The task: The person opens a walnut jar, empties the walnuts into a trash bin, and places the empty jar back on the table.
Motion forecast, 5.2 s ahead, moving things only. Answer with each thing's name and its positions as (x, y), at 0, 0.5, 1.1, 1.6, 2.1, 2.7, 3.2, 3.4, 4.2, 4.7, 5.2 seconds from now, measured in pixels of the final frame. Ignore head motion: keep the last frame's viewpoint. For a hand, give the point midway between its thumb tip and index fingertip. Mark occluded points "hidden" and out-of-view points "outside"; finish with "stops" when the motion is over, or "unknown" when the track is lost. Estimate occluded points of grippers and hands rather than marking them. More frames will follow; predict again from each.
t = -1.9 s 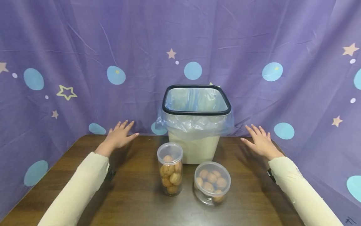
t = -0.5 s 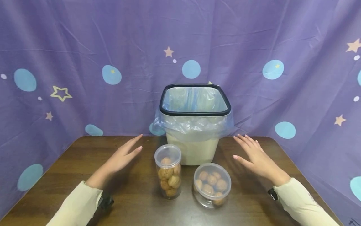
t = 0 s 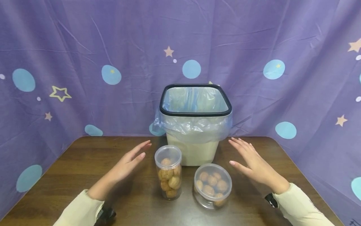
tall clear plastic jar of walnuts: (169, 175) (169, 175) (169, 175) (169, 175) (169, 175) (169, 174) (170, 173) (174, 174) (185, 166) stops
small round clear plastic lid: (168, 156) (168, 156) (168, 156) (168, 156) (168, 156) (168, 156) (167, 153) (169, 153) (174, 146) (171, 144) (171, 147)
left hand: (143, 147) (146, 151) (154, 154) (160, 154) (165, 154) (168, 157) (168, 153) (169, 152) (173, 144) (169, 143) (168, 145)
right hand: (226, 151) (218, 157) (199, 170) (186, 174) (177, 176) (171, 174) (173, 174) (172, 174) (183, 172) (185, 173) (189, 171)

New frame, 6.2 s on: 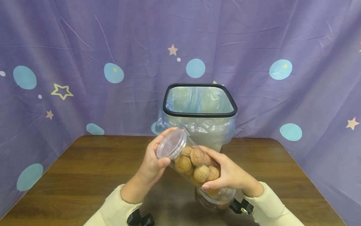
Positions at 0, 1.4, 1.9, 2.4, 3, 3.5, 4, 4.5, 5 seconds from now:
tall clear plastic jar of walnuts: (193, 163) (192, 159) (196, 156) (194, 172) (191, 174) (194, 165) (197, 159) (197, 156) (198, 156)
small round clear plastic lid: (171, 145) (171, 143) (176, 139) (171, 153) (168, 153) (172, 148) (175, 142) (176, 140) (178, 139)
left hand: (170, 143) (173, 140) (167, 135) (160, 144) (164, 148) (169, 145) (173, 141) (173, 140) (170, 140)
right hand: (194, 166) (192, 164) (197, 162) (196, 176) (194, 178) (196, 168) (198, 163) stops

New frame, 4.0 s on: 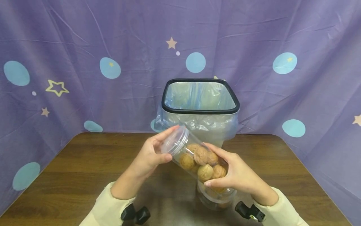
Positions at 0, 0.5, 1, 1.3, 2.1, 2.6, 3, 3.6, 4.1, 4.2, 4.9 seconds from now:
tall clear plastic jar of walnuts: (197, 159) (197, 156) (199, 155) (199, 167) (201, 181) (202, 178) (202, 175) (202, 166) (200, 160) (201, 160) (209, 171)
small round clear plastic lid: (175, 141) (175, 139) (177, 137) (174, 148) (171, 166) (172, 164) (174, 161) (176, 151) (176, 146) (176, 146) (183, 153)
left hand: (172, 140) (172, 139) (169, 138) (167, 144) (170, 166) (172, 163) (175, 159) (177, 149) (175, 143) (174, 143) (172, 152)
right hand: (199, 163) (198, 160) (200, 160) (201, 168) (202, 181) (204, 182) (205, 181) (204, 172) (203, 167) (204, 168) (211, 176)

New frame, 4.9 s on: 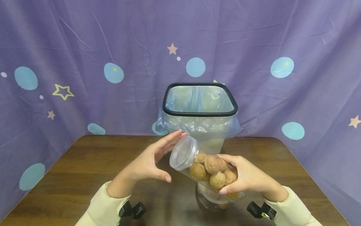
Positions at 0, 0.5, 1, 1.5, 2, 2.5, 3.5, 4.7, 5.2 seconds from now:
tall clear plastic jar of walnuts: (208, 171) (206, 177) (205, 179) (204, 175) (203, 168) (202, 164) (204, 171) (200, 187) (200, 178)
small round clear plastic lid: (183, 153) (180, 161) (178, 165) (178, 160) (179, 154) (181, 150) (181, 153) (173, 170) (176, 160)
left hand: (172, 152) (171, 157) (173, 161) (175, 158) (174, 152) (178, 148) (172, 153) (170, 166) (173, 156)
right hand: (210, 176) (208, 183) (206, 185) (205, 180) (203, 173) (204, 170) (206, 179) (203, 194) (201, 184)

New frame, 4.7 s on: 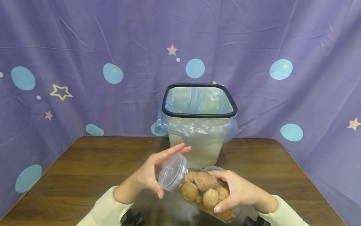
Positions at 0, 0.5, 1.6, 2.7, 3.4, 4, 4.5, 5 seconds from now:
tall clear plastic jar of walnuts: (200, 189) (200, 179) (201, 172) (218, 171) (224, 166) (231, 158) (238, 151) (250, 137)
small round clear plastic lid: (173, 172) (176, 161) (170, 153) (163, 168) (163, 180) (162, 182) (163, 188) (163, 190)
left hand: (170, 168) (173, 157) (169, 149) (163, 165) (163, 177) (162, 179) (163, 185) (163, 187)
right hand: (203, 195) (201, 185) (203, 179) (219, 177) (226, 173) (231, 166) (239, 159) (249, 146)

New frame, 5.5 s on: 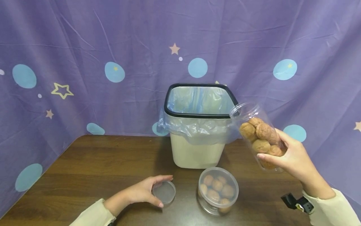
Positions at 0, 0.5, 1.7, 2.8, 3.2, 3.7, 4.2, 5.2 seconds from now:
tall clear plastic jar of walnuts: (259, 134) (265, 130) (265, 109) (260, 98) (255, 95) (249, 91) (242, 89) (238, 83)
left hand: (164, 190) (164, 192) (162, 178) (153, 108) (163, 98) (171, 94) stops
right hand: (258, 142) (265, 138) (264, 119) (260, 108) (256, 103) (250, 99) (243, 96) (243, 88)

